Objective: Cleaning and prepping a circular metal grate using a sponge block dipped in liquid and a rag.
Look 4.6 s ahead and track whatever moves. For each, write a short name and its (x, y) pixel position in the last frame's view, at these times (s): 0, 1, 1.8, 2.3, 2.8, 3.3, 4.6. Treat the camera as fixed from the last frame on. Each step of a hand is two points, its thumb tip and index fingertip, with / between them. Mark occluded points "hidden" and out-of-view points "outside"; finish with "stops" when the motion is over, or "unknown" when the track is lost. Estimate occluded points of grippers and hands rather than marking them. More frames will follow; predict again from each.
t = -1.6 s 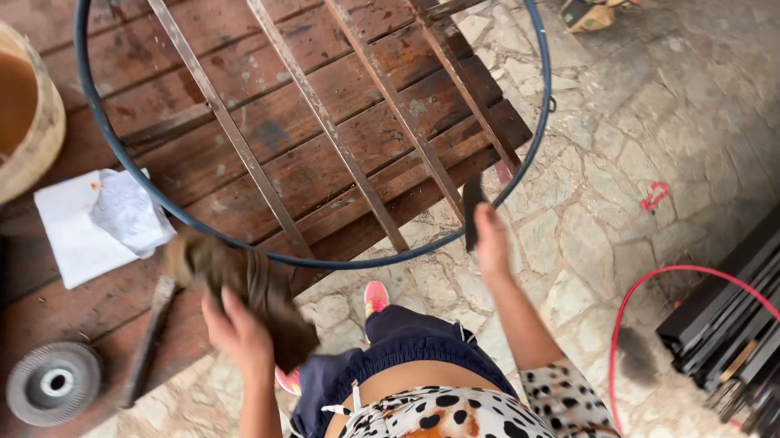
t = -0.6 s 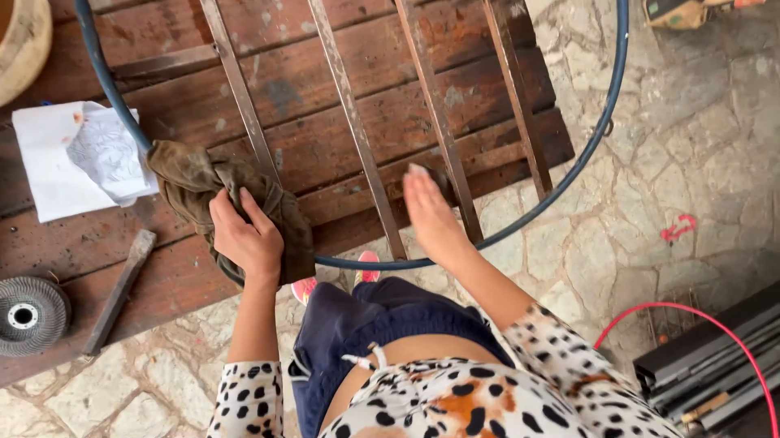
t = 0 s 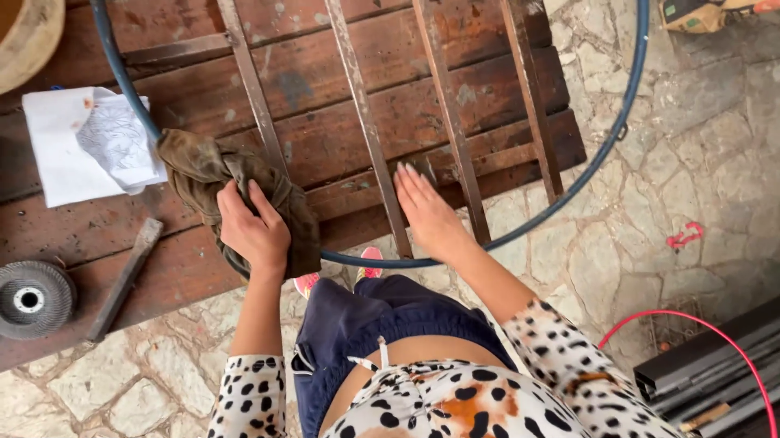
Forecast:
dark sanding sponge: (418, 180) (427, 188) (439, 185) (439, 191) (424, 194) (420, 193) (441, 183)
right hand: (427, 213)/(395, 178) (432, 216)/(407, 185) (449, 222)/(426, 182) (438, 217)/(422, 187) (410, 205)/(408, 183) (431, 230)/(398, 188) (435, 221)/(417, 170)

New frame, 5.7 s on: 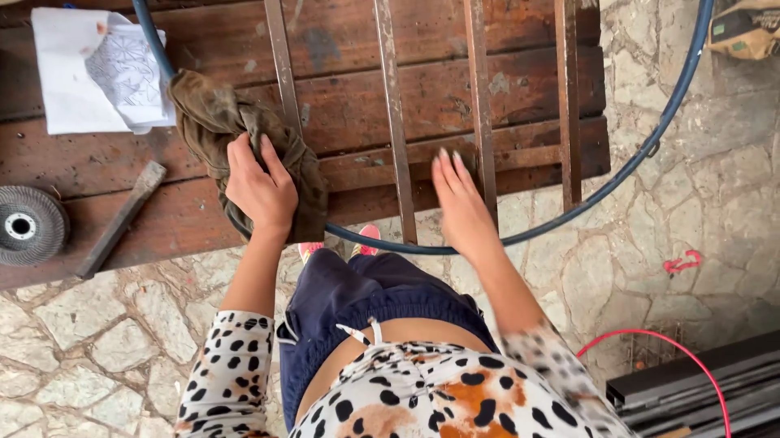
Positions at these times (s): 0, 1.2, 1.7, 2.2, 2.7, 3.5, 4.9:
dark sanding sponge: (457, 173) (446, 169) (443, 177) (437, 171) (450, 179) (455, 169) (489, 184)
left hand: (257, 139)/(250, 135) (261, 140)/(252, 138) (258, 141)/(252, 136) (264, 140)/(255, 136) (262, 141)/(253, 137) (264, 138)/(255, 133) (279, 138)/(267, 136)
right hand: (459, 209)/(435, 162) (447, 209)/(420, 163) (453, 212)/(420, 168) (438, 209)/(415, 165) (418, 194)/(423, 161) (460, 212)/(434, 157) (520, 182)/(509, 162)

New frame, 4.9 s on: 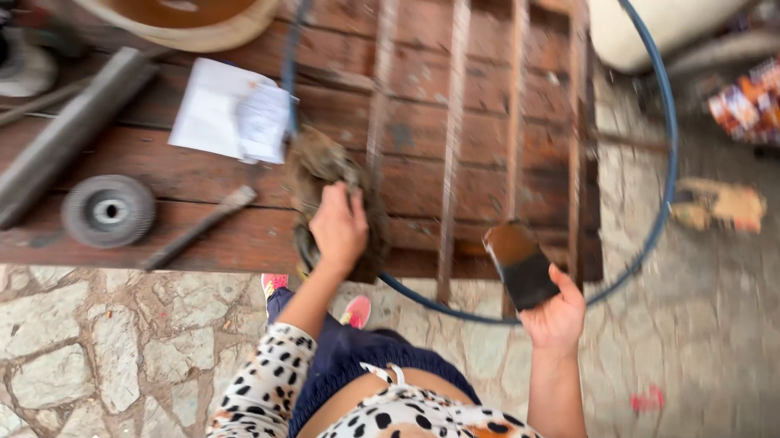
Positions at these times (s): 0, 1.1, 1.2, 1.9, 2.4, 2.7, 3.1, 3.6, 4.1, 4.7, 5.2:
olive-brown rag: (333, 195) (112, 181) (108, 177) (197, 172) (353, 218) (365, 206) stops
dark sanding sponge: (522, 264) (237, 25) outside (316, 5) (525, 262) (486, 259) (493, 257) (492, 260) (495, 256) (484, 264) (491, 252)
left hand: (358, 193)/(348, 190) (86, 212)/(105, 207) (83, 206)/(105, 208) (161, 173)/(184, 175) (351, 206)/(352, 206) stops
right hand: (548, 267)/(539, 250) (246, 31)/(246, 27) (235, 11)/(237, 15) outside (532, 263)/(528, 253) (468, 274)/(470, 242) (480, 282)/(480, 243) (478, 283)/(476, 248) (485, 277)/(480, 246) (471, 293)/(470, 252) (482, 286)/(480, 241)

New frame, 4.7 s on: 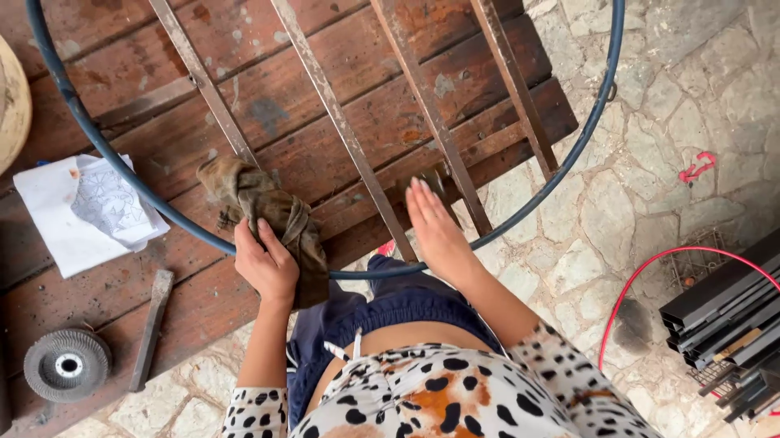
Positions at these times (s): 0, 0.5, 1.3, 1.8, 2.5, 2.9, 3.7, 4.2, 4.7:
dark sanding sponge: (430, 195) (432, 177) (436, 176) (435, 192) (419, 184) (421, 199) (407, 188) (424, 189) (415, 206)
right hand: (433, 230)/(408, 192) (441, 216)/(413, 173) (402, 214)/(415, 171) (407, 224)/(415, 183) (392, 214)/(392, 176) (402, 231)/(394, 198) (385, 218)/(382, 182) (409, 213)/(410, 177) (396, 235)/(394, 200)

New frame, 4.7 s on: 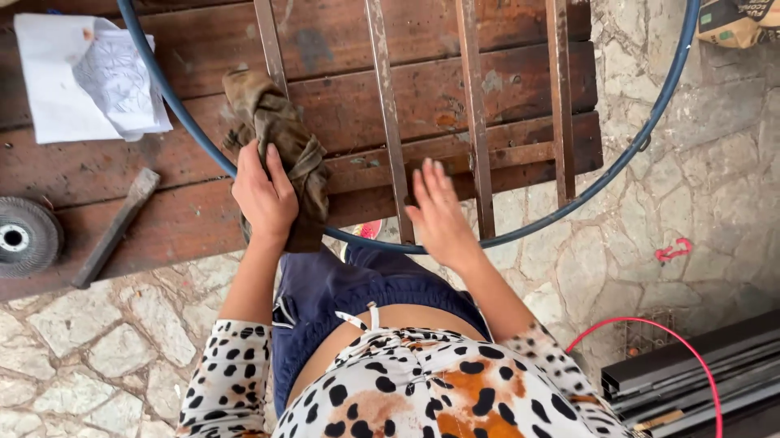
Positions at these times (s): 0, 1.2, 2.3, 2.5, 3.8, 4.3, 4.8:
dark sanding sponge: (433, 185) (440, 186) (427, 190) (445, 170) (432, 184) (433, 171) (447, 172)
right hand: (405, 208)/(414, 174) (413, 209)/(420, 173) (403, 204)/(414, 167) (418, 191)/(434, 156) (407, 208)/(414, 172) (406, 190)/(416, 157) (426, 188)/(435, 155)

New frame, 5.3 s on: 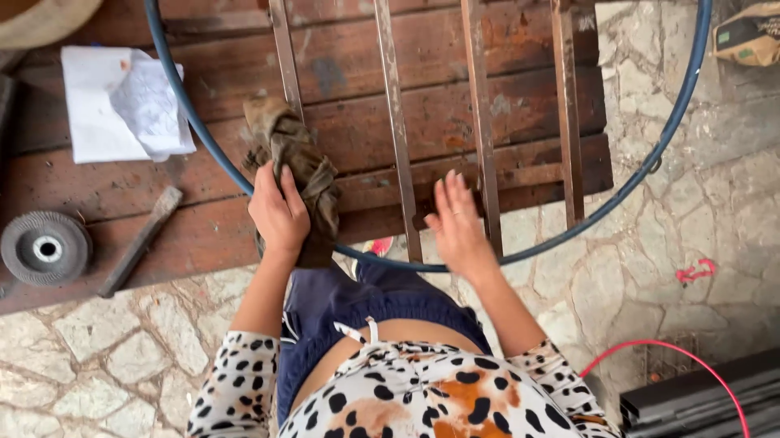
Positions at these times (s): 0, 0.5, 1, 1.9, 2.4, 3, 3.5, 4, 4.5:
olive-brown rag: (292, 173) (293, 174) (293, 169) (292, 169) (293, 171) (296, 170) (297, 170) (297, 172) (385, 142)
dark sanding sponge: (453, 197) (448, 184) (450, 189) (445, 186) (454, 196) (456, 195) (445, 200) (471, 193) (554, 206)
left hand: (278, 169)/(280, 165) (279, 168)/(280, 164) (276, 167)/(282, 165) (277, 166)/(277, 160) (277, 167)/(279, 162) (279, 167)/(280, 162) (277, 166)/(280, 163) (278, 168)/(280, 164) (404, 166)/(396, 150)
right hand: (425, 216)/(435, 181) (415, 205)/(431, 169) (424, 206)/(436, 172) (418, 204)/(421, 174) (435, 213)/(435, 184) (436, 208)/(438, 180) (424, 218)/(426, 191) (461, 183)/(470, 152) (610, 209)/(578, 184)

